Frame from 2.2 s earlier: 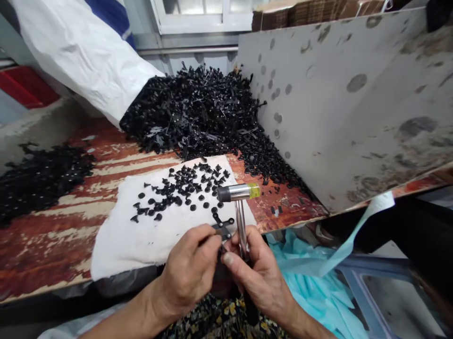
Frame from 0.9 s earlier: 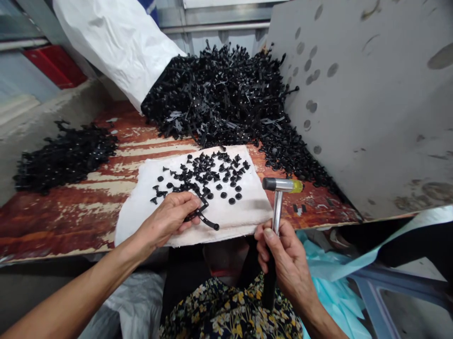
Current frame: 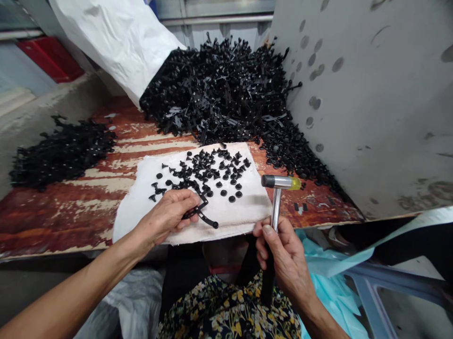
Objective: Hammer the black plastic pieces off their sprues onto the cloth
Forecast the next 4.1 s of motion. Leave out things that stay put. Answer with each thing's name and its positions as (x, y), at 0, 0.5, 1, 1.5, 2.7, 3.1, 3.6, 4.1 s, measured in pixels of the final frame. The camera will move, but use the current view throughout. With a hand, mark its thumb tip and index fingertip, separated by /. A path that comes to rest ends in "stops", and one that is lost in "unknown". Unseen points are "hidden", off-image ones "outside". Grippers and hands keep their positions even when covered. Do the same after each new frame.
small mallet with yellow and black tips: (275, 224) (274, 224) (272, 224) (248, 209) (248, 201) (253, 195) (272, 202) (273, 202)
black plastic sprue with branching arms: (198, 210) (198, 211) (197, 211) (196, 209) (214, 229) (221, 211) (210, 198) (209, 196)
left hand: (209, 200)/(197, 205) (208, 201)/(197, 206) (205, 201)/(195, 207) (201, 201)/(195, 207) (217, 219)/(208, 230) (218, 209)/(211, 208) (210, 195)/(205, 197) (212, 191)/(207, 196)
right hand: (264, 223)/(262, 231) (263, 223)/(262, 231) (264, 223)/(260, 226) (254, 221)/(237, 190) (236, 211)/(236, 209) (239, 202)/(241, 202) (264, 203)/(261, 208) (266, 204)/(263, 210)

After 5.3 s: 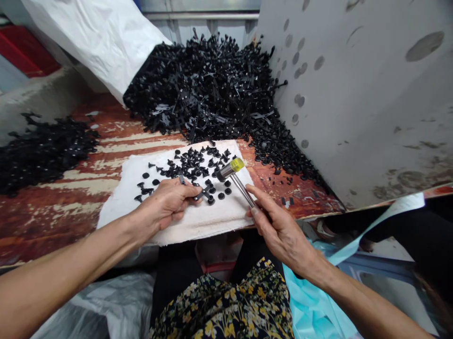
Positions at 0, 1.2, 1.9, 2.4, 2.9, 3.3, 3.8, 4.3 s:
small mallet with yellow and black tips: (251, 202) (256, 195) (260, 197) (260, 197) (261, 197) (261, 197) (260, 199) (257, 208)
black plastic sprue with branching arms: (198, 193) (194, 193) (209, 212) stops
left hand: (202, 190)/(195, 191) (197, 184)/(192, 186) (223, 200)/(209, 210) (222, 198)/(209, 210) (225, 199)/(209, 211) (224, 201)/(208, 211) (210, 198)/(206, 210) (210, 199)/(206, 209)
right hand: (253, 209)/(243, 185) (261, 205)/(244, 179) (263, 203)/(253, 183) (264, 203)/(253, 183) (264, 203)/(254, 183) (264, 203)/(254, 183) (264, 206)/(250, 184) (268, 218)/(247, 194)

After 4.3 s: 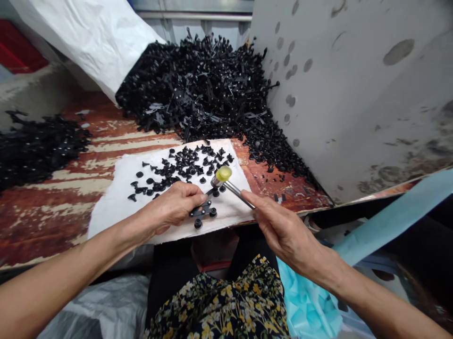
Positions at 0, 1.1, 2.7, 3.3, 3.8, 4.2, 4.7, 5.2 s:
small mallet with yellow and black tips: (250, 204) (250, 202) (248, 202) (267, 198) (265, 198) (265, 198) (265, 196) (258, 196)
black plastic sprue with branching arms: (202, 208) (202, 209) (217, 215) (213, 204) stops
right hand: (261, 213)/(240, 191) (263, 215)/(243, 187) (239, 210)/(239, 214) (262, 199)/(257, 208) (261, 199)/(255, 207) (260, 200)/(255, 208) (266, 204)/(253, 179) (270, 209)/(249, 185)

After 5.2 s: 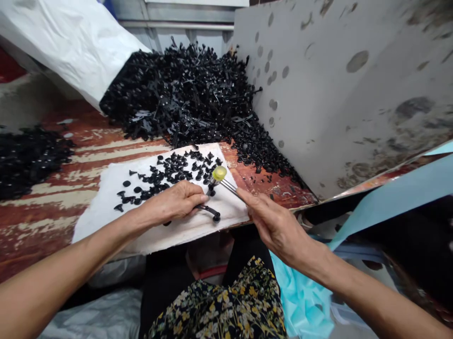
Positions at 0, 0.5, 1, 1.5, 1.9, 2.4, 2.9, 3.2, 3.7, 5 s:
small mallet with yellow and black tips: (244, 199) (262, 195) (264, 195) (262, 188) (266, 187) (265, 191) (240, 198) (221, 200) (235, 192) (236, 192)
black plastic sprue with branching arms: (202, 206) (203, 206) (133, 160) hidden hidden hidden hidden hidden hidden hidden
black plastic sprue with branching arms: hidden hidden hidden hidden (152, 126) (191, 186) (220, 215) (212, 225) (181, 199) (180, 200)
left hand: (209, 198)/(196, 209) (212, 200)/(195, 211) (127, 156)/(120, 165) (177, 135)/(174, 136) (170, 122)/(161, 122) (209, 176)/(198, 179) (207, 208)/(201, 204) (206, 223)/(208, 230) (189, 193)/(182, 198) (189, 188)/(181, 198)
right hand: (256, 210)/(235, 188) (262, 210)/(245, 181) (256, 183)/(255, 180) (256, 181)/(254, 179) (260, 180)/(258, 178) (256, 186)/(258, 188) (226, 205)/(230, 204) (210, 207)/(214, 207) (228, 196)/(229, 201) (229, 194)/(231, 199)

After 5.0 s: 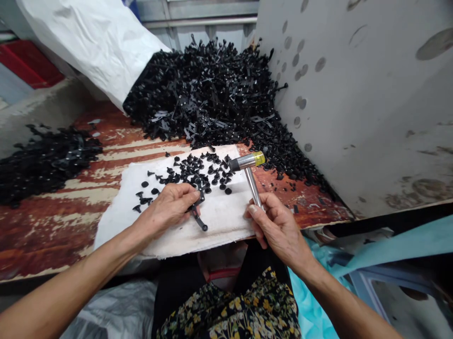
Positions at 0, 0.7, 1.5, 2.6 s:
small mallet with yellow and black tips: (257, 202) (251, 203) (240, 196) (244, 214)
black plastic sprue with branching arms: (196, 206) (190, 204) (188, 205) (179, 210)
left hand: (205, 194)/(197, 204) (199, 194)/(192, 203) (198, 195)/(189, 203) (191, 204)/(177, 214)
right hand: (249, 204)/(250, 208) (250, 208)/(242, 195) (251, 212)/(226, 183) (246, 220)/(235, 197)

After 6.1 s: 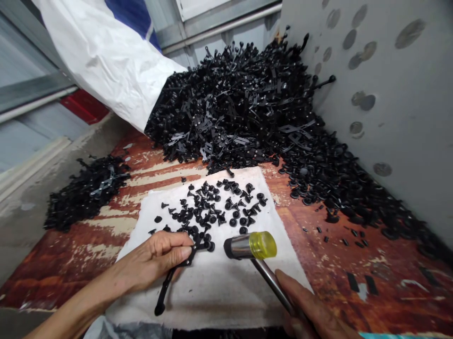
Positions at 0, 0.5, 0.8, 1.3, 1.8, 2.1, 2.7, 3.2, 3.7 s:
small mallet with yellow and black tips: hidden hidden hidden (255, 286) (232, 268) (230, 267) (240, 284) (295, 318) (340, 326)
black plastic sprue with branching arms: (185, 257) (185, 257) (182, 258) (181, 261) (176, 258) (176, 258) (211, 302) (248, 310) (243, 288)
left hand: (194, 248)/(180, 269) (196, 247)/(179, 269) (200, 248)/(178, 264) (199, 258)/(180, 262) (190, 265)/(174, 260) (189, 266)/(173, 262) (209, 302)/(187, 308) (254, 313)/(233, 318) (258, 289)/(228, 286)

